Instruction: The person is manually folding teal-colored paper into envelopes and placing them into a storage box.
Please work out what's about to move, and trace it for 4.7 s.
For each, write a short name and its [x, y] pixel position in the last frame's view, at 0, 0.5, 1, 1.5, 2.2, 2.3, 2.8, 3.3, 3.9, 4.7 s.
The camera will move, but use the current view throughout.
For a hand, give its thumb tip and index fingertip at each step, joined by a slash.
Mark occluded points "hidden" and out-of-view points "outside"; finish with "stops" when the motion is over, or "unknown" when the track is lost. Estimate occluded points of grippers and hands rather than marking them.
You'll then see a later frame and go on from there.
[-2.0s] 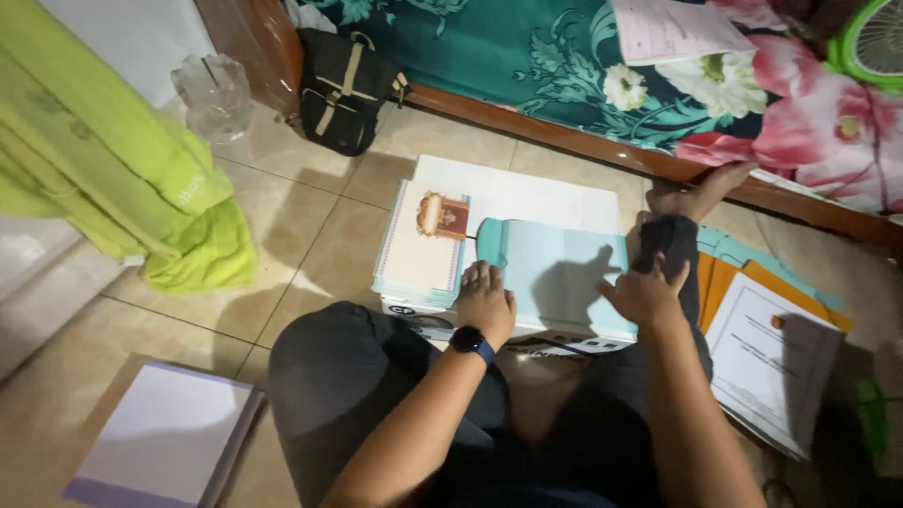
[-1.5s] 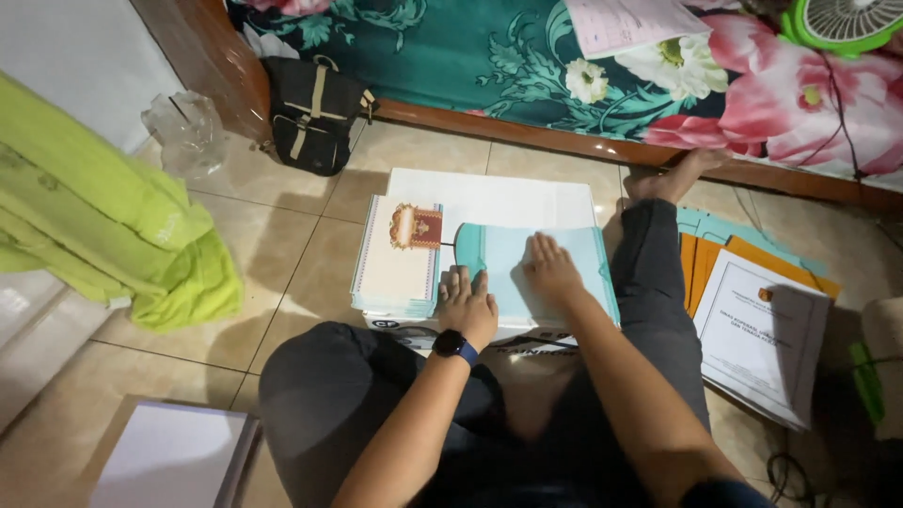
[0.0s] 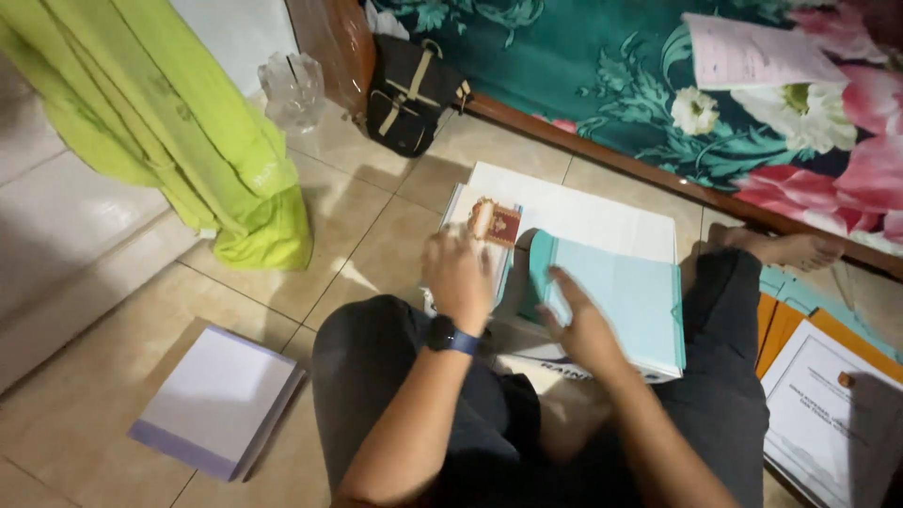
teal and cream folding card: [477, 243] [479, 245] [483, 244] [610, 286] [585, 290] [585, 291] [582, 289] [604, 298] [610, 299] [614, 308]
left hand: [484, 248]/[468, 227] [456, 254]/[437, 247] [485, 251]/[478, 246] [619, 349]/[617, 313] [552, 309]/[545, 284] [552, 310]/[544, 285] [542, 307]/[540, 287] [557, 311]/[537, 284] [573, 322]/[585, 310] [477, 252]/[444, 231]
right hand: [542, 311]/[553, 270] [490, 305]/[492, 281] [493, 303]/[497, 284] [615, 288]/[624, 288] [602, 296]/[623, 283] [606, 297]/[629, 281] [545, 292]/[547, 284] [639, 329]/[652, 300] [599, 278]/[612, 255] [572, 297]/[579, 285]

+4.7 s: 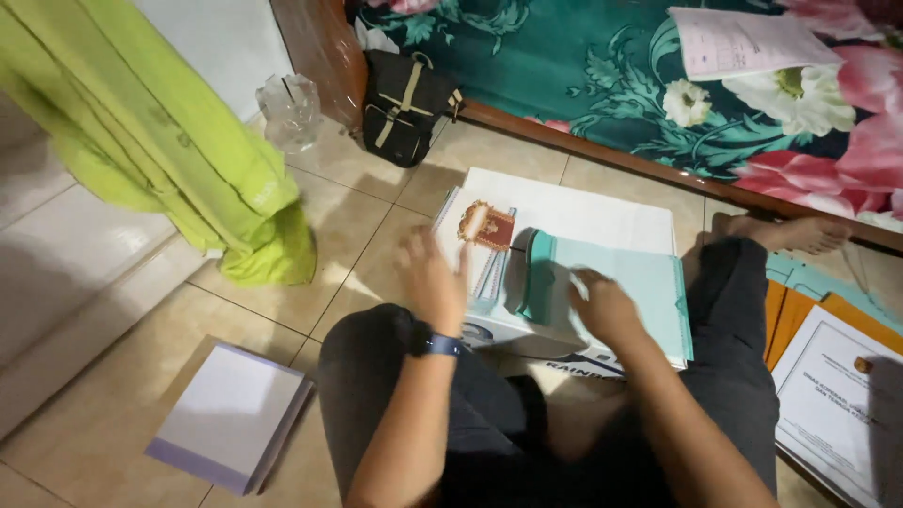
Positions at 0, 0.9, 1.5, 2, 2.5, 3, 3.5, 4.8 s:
teal and cream folding card: [467, 246] [596, 272] [577, 276] [573, 283] [581, 285] [600, 289] [600, 291] [590, 291]
left hand: [466, 249]/[431, 230] [593, 319]/[584, 296] [540, 304]/[542, 292] [526, 308]/[532, 291] [533, 303]/[531, 296] [544, 297]/[536, 281] [553, 307]/[538, 283] [461, 262]/[451, 244]
right hand: [567, 287]/[574, 275] [623, 286]/[625, 277] [606, 285]/[614, 281] [546, 304]/[545, 283] [574, 291]/[582, 289] [585, 302]/[592, 275] [573, 325]/[594, 297] [489, 279]/[485, 273]

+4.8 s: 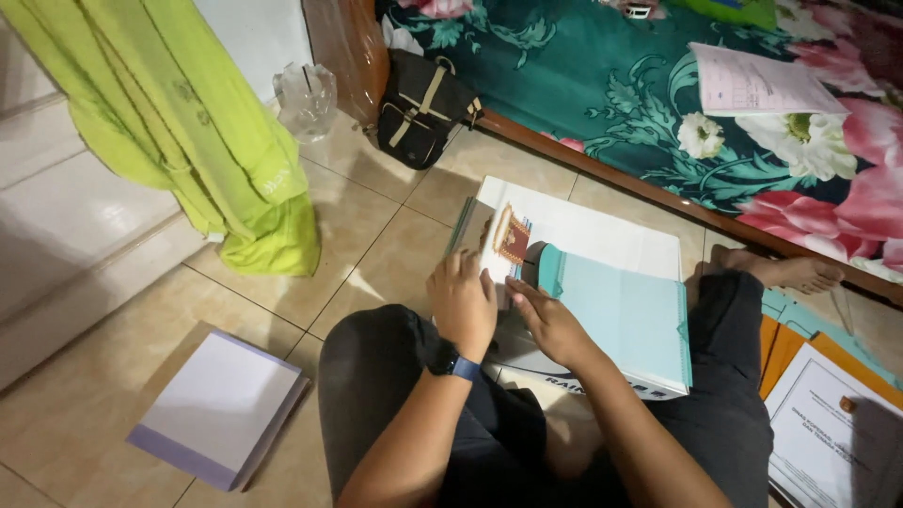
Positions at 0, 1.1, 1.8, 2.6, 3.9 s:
teal and cream folding card: [494, 257] [592, 298] [576, 292] [584, 303] [581, 306]
left hand: [486, 274]/[479, 256] [583, 325]/[568, 300] [557, 326]/[545, 328] [548, 333]/[547, 309] [548, 330]/[540, 320]
right hand: [515, 294]/[507, 287] [601, 324]/[612, 318] [585, 315]/[581, 292] [617, 325]/[634, 302] [543, 309]/[549, 299]

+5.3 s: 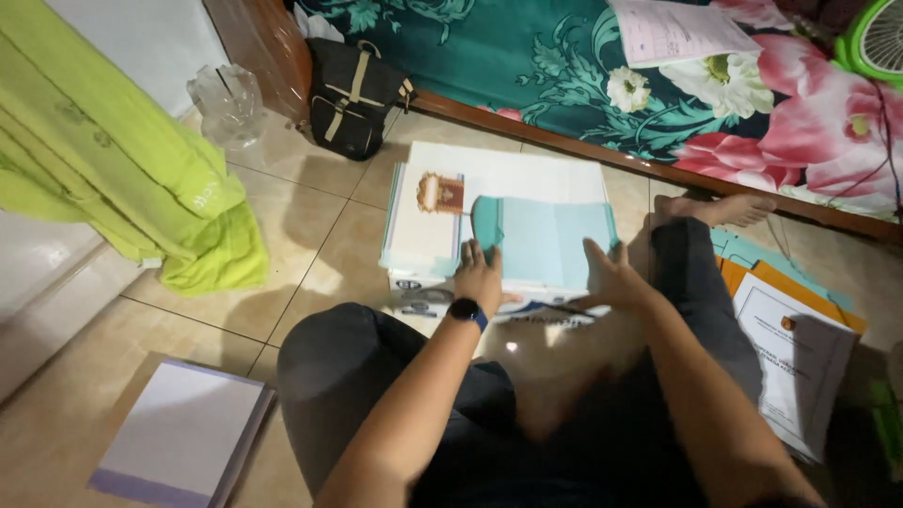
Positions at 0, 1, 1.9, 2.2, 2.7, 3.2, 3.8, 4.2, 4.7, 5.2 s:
white cardboard box: [505, 217] [507, 219] [518, 201] [520, 204] [505, 215] stops
stack of unfolded teal sheets: [545, 248] [545, 242] [550, 229] [548, 235] [541, 247] stops
stack of folded cream cards: [425, 223] [425, 227] [439, 227] [435, 205] [426, 223] stops
left hand: [520, 300]/[494, 246] [521, 294]/[494, 244] [530, 289]/[498, 242] [519, 288]/[497, 233] [532, 289]/[499, 244] [545, 275]/[496, 245] [526, 248]/[484, 226] [509, 248]/[484, 228] [505, 223]/[499, 214] [404, 215]/[387, 217]
right hand: [596, 309]/[580, 259] [565, 297]/[577, 230] [568, 248]/[590, 223] [574, 251]/[590, 234] [573, 266]/[586, 245] [577, 266]/[593, 255] [580, 257]/[606, 235] [578, 254]/[606, 235] [559, 256]/[567, 230] [437, 245]/[440, 229]

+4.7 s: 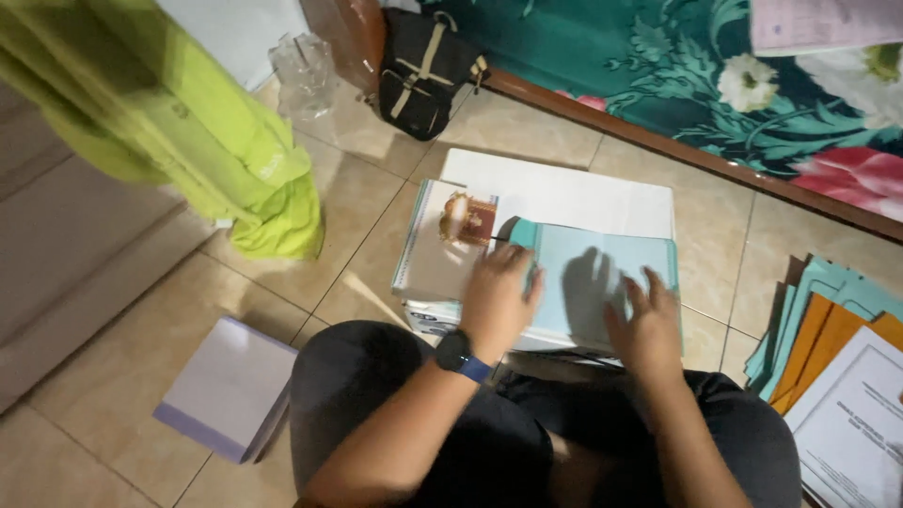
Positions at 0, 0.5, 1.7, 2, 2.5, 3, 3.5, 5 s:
teal and cream folding card: [446, 243] [451, 238] [573, 281] [570, 283] [569, 282] [600, 284] [589, 286] hidden
teal and cream folding card: hidden hidden [447, 245] [447, 245] [447, 245] [447, 245] [447, 245] [562, 257]
left hand: [536, 274]/[532, 260] [425, 240]/[406, 240] [543, 307]/[539, 292] [529, 304]/[531, 282] [521, 302]/[524, 297] [549, 310]/[523, 299] [547, 308]/[532, 283] [573, 325]/[596, 316]
right hand: [610, 310]/[627, 279] [450, 291]/[460, 267] [591, 302]/[616, 279] [588, 307]/[613, 280] [536, 315]/[535, 289] [620, 296]/[644, 305] [587, 279]/[604, 256] [609, 294]/[598, 275]

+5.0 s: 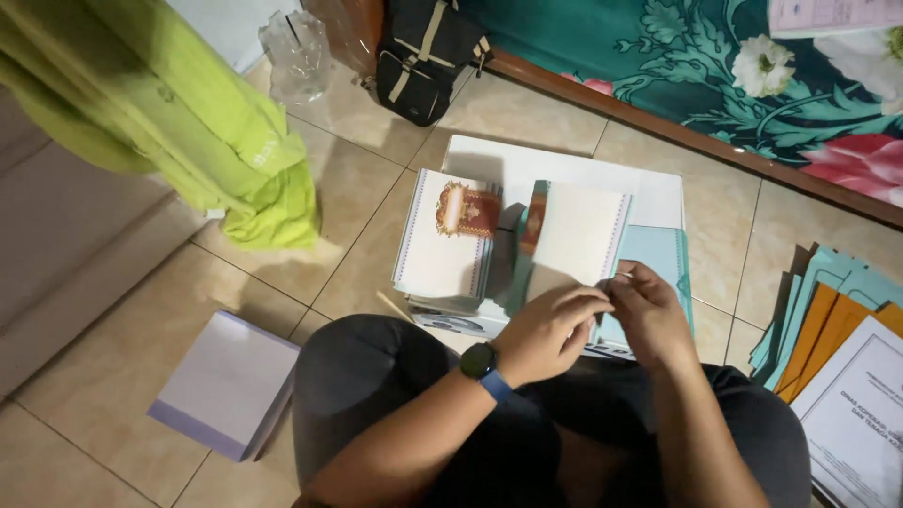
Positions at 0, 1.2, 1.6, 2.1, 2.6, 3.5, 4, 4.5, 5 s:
teal and cream folding card: [571, 247] [578, 271] [575, 272] [576, 275] [606, 270] [605, 275] [603, 277] [600, 276] [609, 275]
left hand: [583, 317]/[608, 307] [537, 293]/[534, 269] [527, 293]/[525, 266] [531, 298]/[526, 272] [529, 301]/[534, 270] [548, 293]/[545, 269] [561, 300]/[543, 272] [503, 240]/[492, 221] [447, 256]/[407, 217]
right hand: [619, 284]/[607, 265] [621, 281]/[621, 265] [616, 284]/[623, 263] [542, 296]/[538, 278] [627, 260]/[628, 262] [630, 284]/[681, 264] [586, 284]/[598, 254] [581, 287]/[599, 255] [563, 299]/[573, 262]

